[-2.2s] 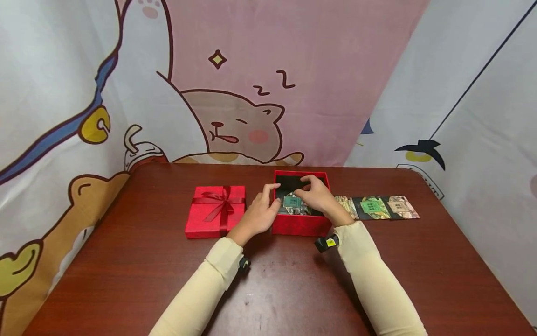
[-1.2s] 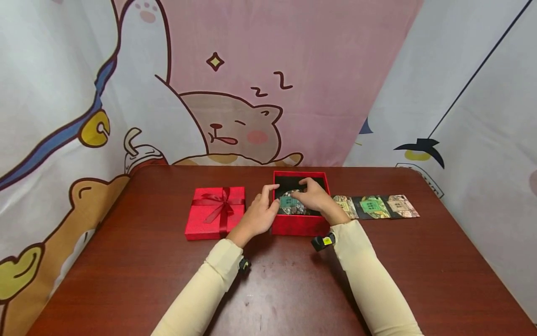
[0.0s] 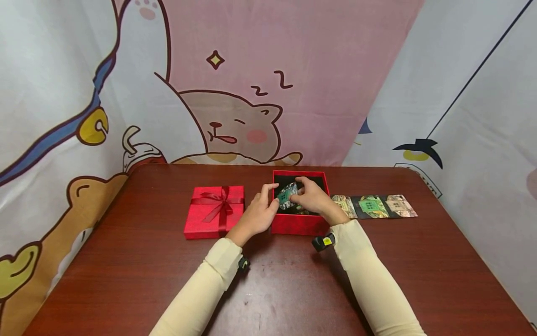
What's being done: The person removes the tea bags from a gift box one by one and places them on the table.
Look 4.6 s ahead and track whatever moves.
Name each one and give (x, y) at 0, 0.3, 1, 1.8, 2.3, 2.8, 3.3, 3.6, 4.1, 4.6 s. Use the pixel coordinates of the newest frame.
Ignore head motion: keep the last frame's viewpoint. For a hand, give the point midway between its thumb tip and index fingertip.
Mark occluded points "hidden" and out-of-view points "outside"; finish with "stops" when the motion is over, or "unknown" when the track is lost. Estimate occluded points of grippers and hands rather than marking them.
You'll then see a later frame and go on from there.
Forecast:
black tea bag with teal label: (287, 197) (287, 198) (288, 200) (287, 204) (286, 205) (287, 205) (291, 196) (298, 193) (316, 191) (333, 195)
right hand: (297, 188) (298, 189) (301, 190) (300, 197) (296, 199) (294, 205) (299, 192) (308, 189) (328, 185) (346, 187)

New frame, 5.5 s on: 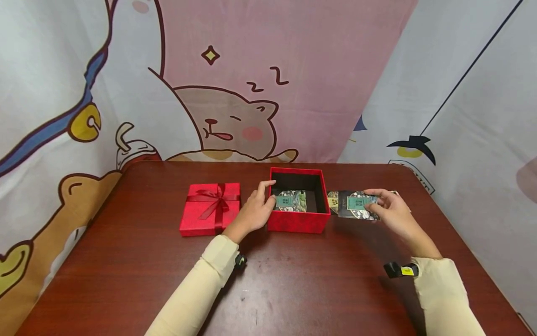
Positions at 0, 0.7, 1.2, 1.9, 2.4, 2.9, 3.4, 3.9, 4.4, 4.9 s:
black tea bag with teal label: (357, 205) (348, 220) (343, 226) (343, 227) (341, 229) stops
right hand: (372, 198) (360, 213) (352, 219) (351, 220) (350, 223) (353, 222) (356, 211) (351, 200) (339, 187) (317, 181)

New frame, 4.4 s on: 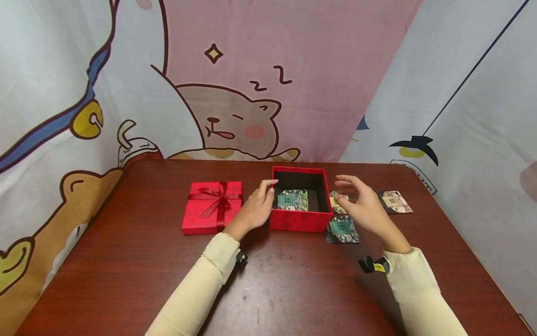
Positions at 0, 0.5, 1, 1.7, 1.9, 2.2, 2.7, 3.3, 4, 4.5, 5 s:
right hand: (341, 186) (320, 180) (306, 180) (299, 180) (300, 181) (300, 182) (299, 187) (298, 187) (293, 191) stops

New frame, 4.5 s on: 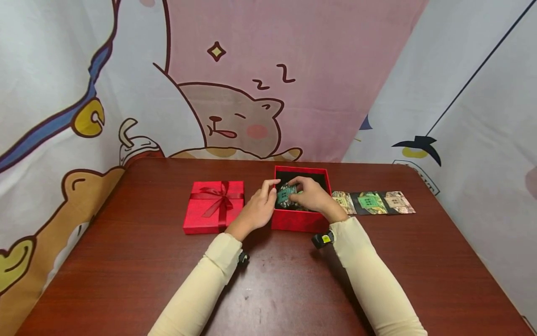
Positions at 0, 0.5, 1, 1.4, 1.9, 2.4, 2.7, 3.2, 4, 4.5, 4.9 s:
black tea bag with teal label: (285, 197) (285, 195) (286, 193) (291, 191) (305, 191) (324, 193) (338, 196) (360, 202) (384, 216) (387, 223) (384, 229)
right hand: (294, 191) (292, 190) (295, 188) (300, 186) (316, 185) (337, 186) (351, 190) (373, 197) (394, 210) (398, 219) (396, 224)

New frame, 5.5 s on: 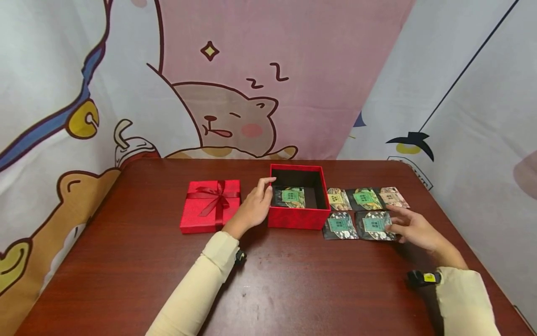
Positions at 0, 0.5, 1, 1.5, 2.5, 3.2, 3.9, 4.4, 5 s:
right hand: (392, 217) (397, 210) (378, 189) (346, 177) (305, 178) (301, 181) (298, 184) (297, 183) (291, 186)

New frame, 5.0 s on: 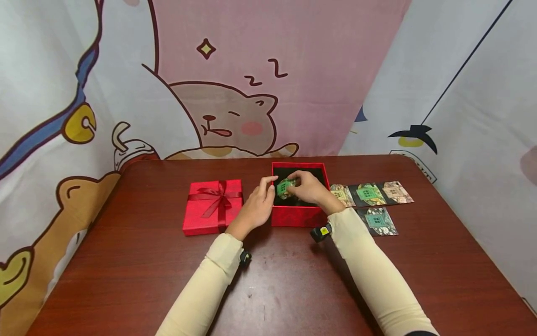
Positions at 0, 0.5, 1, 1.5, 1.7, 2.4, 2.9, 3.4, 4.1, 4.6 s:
black tea bag with green label: (285, 190) (286, 186) (293, 183) (308, 185) (321, 185) (374, 193) (395, 198) (406, 209) (411, 216) (412, 217)
right hand: (293, 184) (296, 180) (305, 178) (324, 180) (338, 180) (394, 186) (415, 194) (425, 203) (427, 212) (428, 213)

